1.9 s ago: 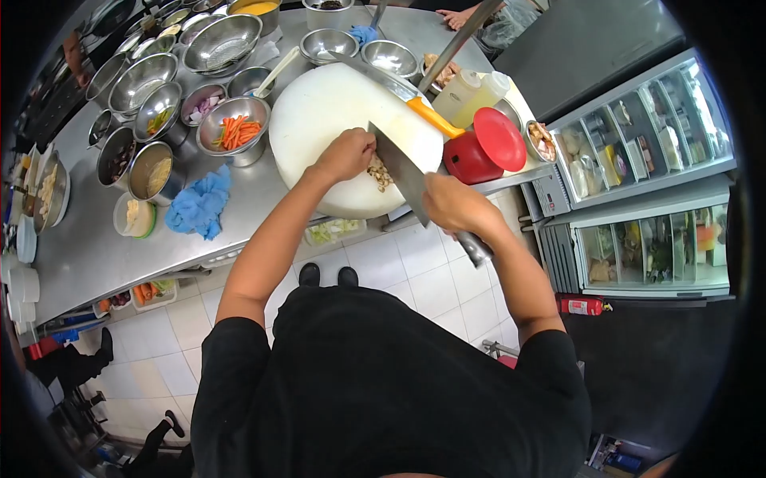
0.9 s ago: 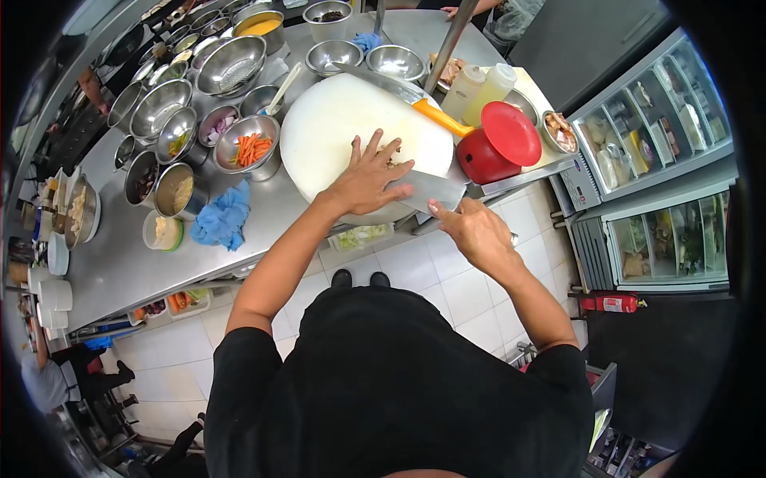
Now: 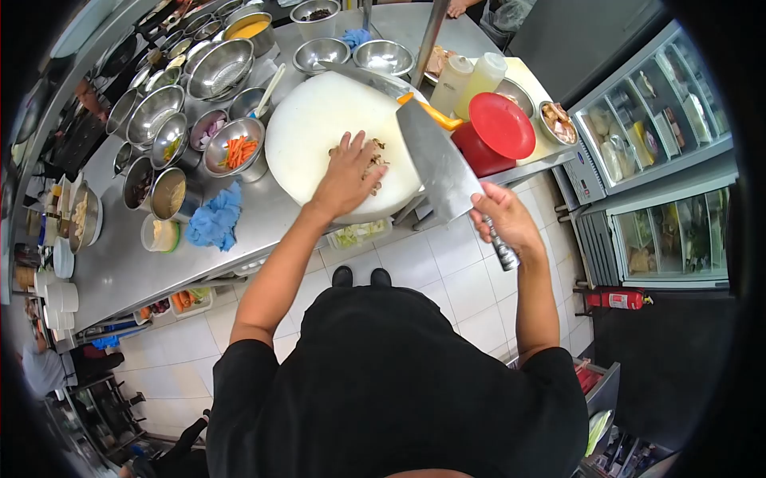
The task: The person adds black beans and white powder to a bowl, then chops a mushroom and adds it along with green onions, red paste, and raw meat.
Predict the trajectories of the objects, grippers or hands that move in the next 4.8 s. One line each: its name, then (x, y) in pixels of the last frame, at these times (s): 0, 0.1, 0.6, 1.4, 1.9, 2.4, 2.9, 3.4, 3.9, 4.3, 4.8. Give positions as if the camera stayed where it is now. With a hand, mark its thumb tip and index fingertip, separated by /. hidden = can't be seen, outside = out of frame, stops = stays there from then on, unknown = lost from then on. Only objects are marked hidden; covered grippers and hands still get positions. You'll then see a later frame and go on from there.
steel cleaver: (440, 167) (458, 159) (467, 151) (385, 142) (362, 106) (360, 96) (362, 94) (364, 96) (359, 94) stops
small steel mixing bowl: (321, 56) (321, 56) (321, 56) (321, 56) (321, 56) (321, 56) (321, 56) (321, 56) (321, 56) (321, 56) (296, 34)
left hand: (380, 169)/(370, 141) (369, 162)/(369, 141) (428, 178)/(420, 174) (316, 138)/(318, 125) (302, 38)/(307, 37) (328, 79)/(335, 77) (306, 44)/(306, 44) (345, 133)/(359, 131) (300, 46)/(291, 44) (297, 58)/(288, 60) (276, 33)/(273, 37)
right hand: (473, 197)/(469, 201) (486, 190)/(480, 195) (494, 187)/(493, 198) (440, 172)/(443, 176) (402, 140)/(398, 131) (394, 132)/(393, 127) (398, 127)/(392, 116) (399, 128)/(394, 117) (399, 127)/(395, 115) (398, 129)/(392, 113) (393, 132)/(389, 115)

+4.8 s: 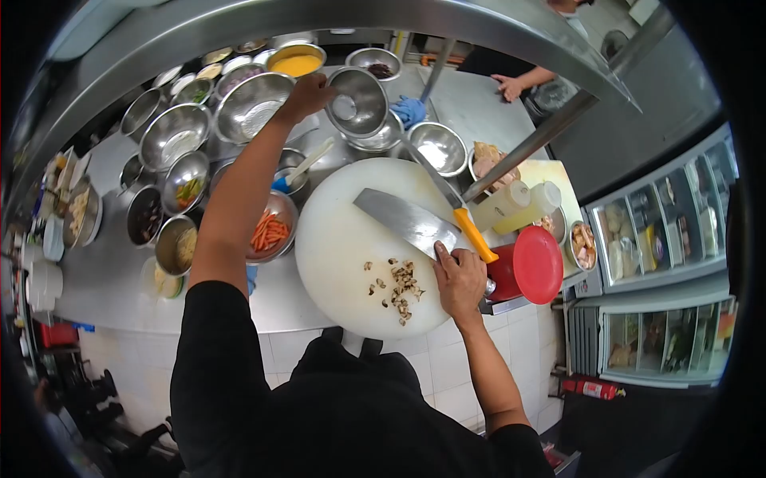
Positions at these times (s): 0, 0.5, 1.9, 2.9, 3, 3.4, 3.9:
steel cleaver: (413, 223) (401, 241) hidden hidden hidden hidden (403, 266)
small steel mixing bowl: (356, 102) (252, 194) (308, 392) (284, 348) (283, 355) (279, 375) (308, 400)
handful of chopped green onions: hidden hidden hidden (286, 347) (286, 358) (281, 377) (310, 407)
left hand: (332, 92)/(327, 95) (212, 175)/(212, 180) (309, 406)/(308, 408) (287, 357)/(288, 360) (287, 364)/(289, 367) (283, 383)/(282, 383) (301, 407)/(301, 410)
right hand: (438, 263)/(440, 246) (436, 271)/(435, 252) (286, 287)/(277, 276) (289, 349)/(280, 339) (286, 349)/(278, 339) (271, 373)/(269, 365) (298, 393)/(294, 387)

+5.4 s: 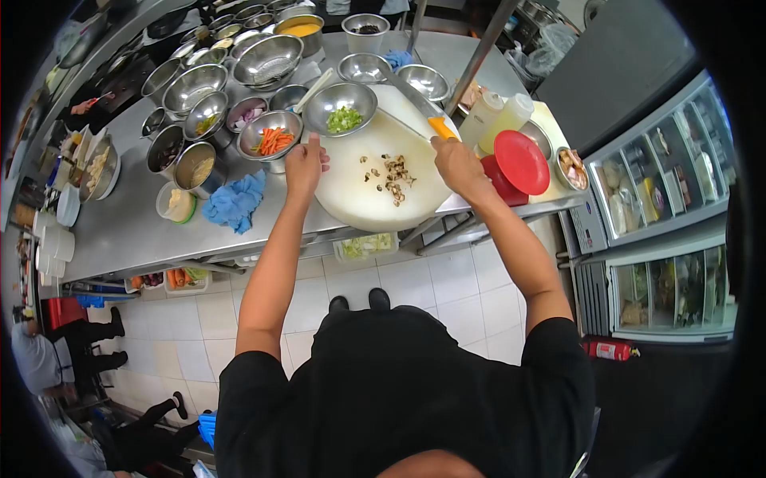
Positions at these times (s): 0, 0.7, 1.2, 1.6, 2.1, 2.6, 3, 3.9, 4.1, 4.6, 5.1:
steel cleaver: (410, 129) (424, 223) (382, 210) (384, 199) (427, 173) (433, 157) (435, 155) hidden hidden hidden hidden
chopped mushroom pieces: (393, 176) (396, 183) (381, 159) (369, 141) (356, 121) (356, 121) (352, 123) (440, 347) (462, 394) (538, 453) (555, 457)
small steel mixing bowl: (340, 110) (340, 110) (340, 110) (340, 110) (340, 110) (340, 110) (350, 114) (445, 344) (468, 394) (547, 453) (562, 458)
handful of chopped green onions: (343, 119) (343, 119) (343, 119) (343, 119) (343, 119) (343, 119) (349, 129) (438, 345) (462, 392) (542, 453) (557, 456)
left hand: (316, 136)/(322, 151) (405, 206)/(396, 177) (398, 170)/(386, 149) (388, 133)/(391, 122) (365, 93)/(365, 75) (360, 95)/(358, 87) (320, 110)/(312, 104) (436, 323)/(437, 323) (471, 375)/(469, 375) (557, 440)/(556, 438) (568, 446)/(566, 446)
right hand: (442, 153)/(440, 146) (427, 260)/(430, 258) (382, 235)/(391, 235) (393, 229)/(395, 231) (442, 209)/(441, 209) (453, 192)/(456, 193) (452, 185)/(442, 170) (524, 400)/(530, 393) outside outside outside

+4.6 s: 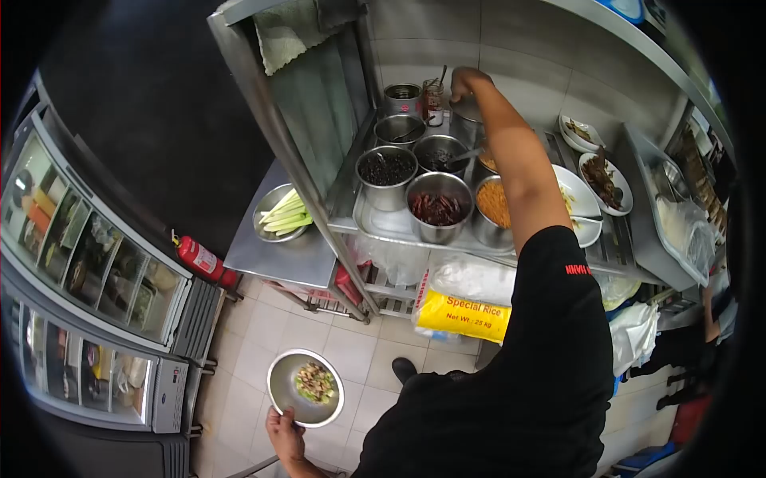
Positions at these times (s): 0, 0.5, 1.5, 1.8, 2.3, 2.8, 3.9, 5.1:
chopped mushroom pieces: (316, 380) (293, 300) (296, 258) stops
small steel mixing bowl: (305, 387) (285, 304) (289, 257) stops
handful of chopped green onions: (311, 386) (292, 310) (291, 266) stops
glass jar of red paste: (433, 104) (429, 100) (449, 77) (354, 211) (252, 333) (244, 331) (259, 318) (256, 329)
metal spoon: (443, 75) (440, 77) (475, 41) (373, 142) (257, 317) (214, 329) (253, 319) (273, 264)
left hand: (288, 407)/(288, 409) (271, 325)/(274, 325) (268, 292)/(278, 295) (305, 327)/(306, 308) (273, 345)/(263, 320) (261, 336)/(246, 319) (272, 327)/(259, 308) (272, 337)/(263, 323)
right hand: (457, 101)/(461, 94) (425, 103)/(425, 99) (452, 60)/(459, 64) (363, 215)/(389, 178) (243, 344)/(239, 309) (233, 332)/(233, 327) (267, 316)/(267, 318) (290, 268)/(292, 264)

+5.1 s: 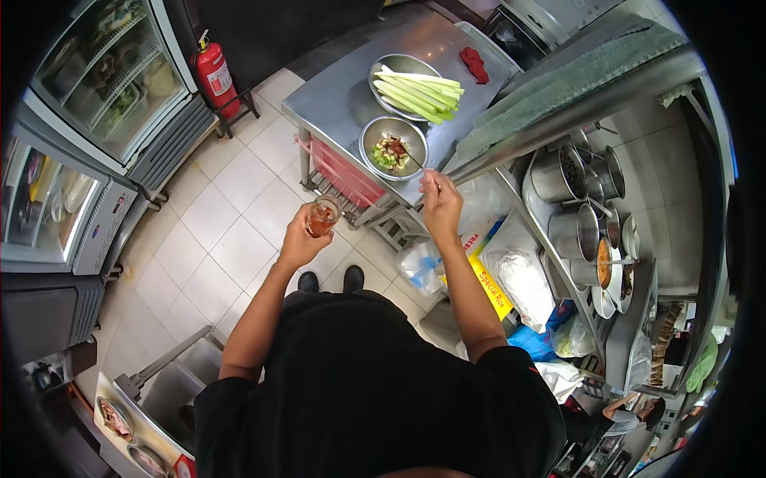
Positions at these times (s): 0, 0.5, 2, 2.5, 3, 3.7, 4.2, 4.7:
chopped mushroom pieces: (390, 151) (390, 151) (390, 151) (390, 151) (390, 151) (390, 151) (390, 151) (328, 150)
small steel mixing bowl: (394, 148) (394, 148) (394, 148) (394, 148) (394, 148) (394, 148) (393, 149) (324, 151)
handful of chopped green onions: (384, 158) (384, 158) (384, 158) (384, 158) (384, 158) (384, 158) (384, 158) (319, 159)
glass jar of red paste: (321, 217) (324, 217) (340, 206) (426, 233) (640, 212) (610, 146) hidden hidden
metal spoon: (413, 160) (419, 158) (416, 201) (445, 197) (680, 227) (626, 137) hidden hidden
left hand: (332, 234)/(324, 209) (336, 234)/(328, 208) (338, 224)/(339, 197) (430, 263)/(430, 224) (592, 253)/(604, 202) (344, 175)/(342, 179) (374, 157)/(363, 167) (296, 160)/(299, 163)
right hand: (428, 177)/(425, 171) (439, 173)/(432, 170) (466, 190)/(446, 197) (432, 259)/(461, 208) (650, 209)/(649, 201) (605, 138)/(619, 142) (599, 136)/(599, 150) (629, 198)/(625, 213)

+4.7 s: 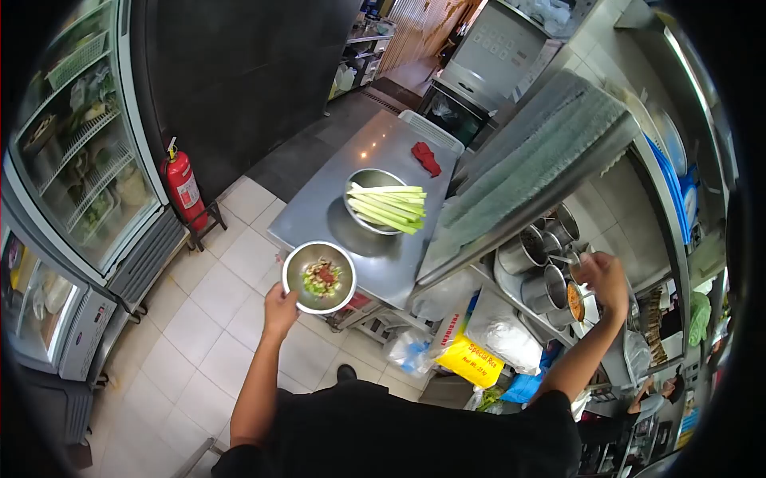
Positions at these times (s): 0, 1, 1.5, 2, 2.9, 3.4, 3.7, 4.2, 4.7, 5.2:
chopped mushroom pieces: (322, 276) (102, 393) (83, 450) hidden hidden hidden hidden hidden hidden hidden
small steel mixing bowl: (318, 277) (101, 395) (84, 452) hidden hidden hidden hidden hidden hidden hidden
handful of chopped green onions: (316, 286) (108, 398) (87, 452) hidden hidden hidden hidden hidden hidden hidden
left hand: (297, 291)/(300, 292) (111, 416)/(115, 417) (95, 462)/(96, 461) unknown
right hand: (582, 256)/(582, 267) (92, 333)/(110, 333) (84, 423)/(86, 424) unknown

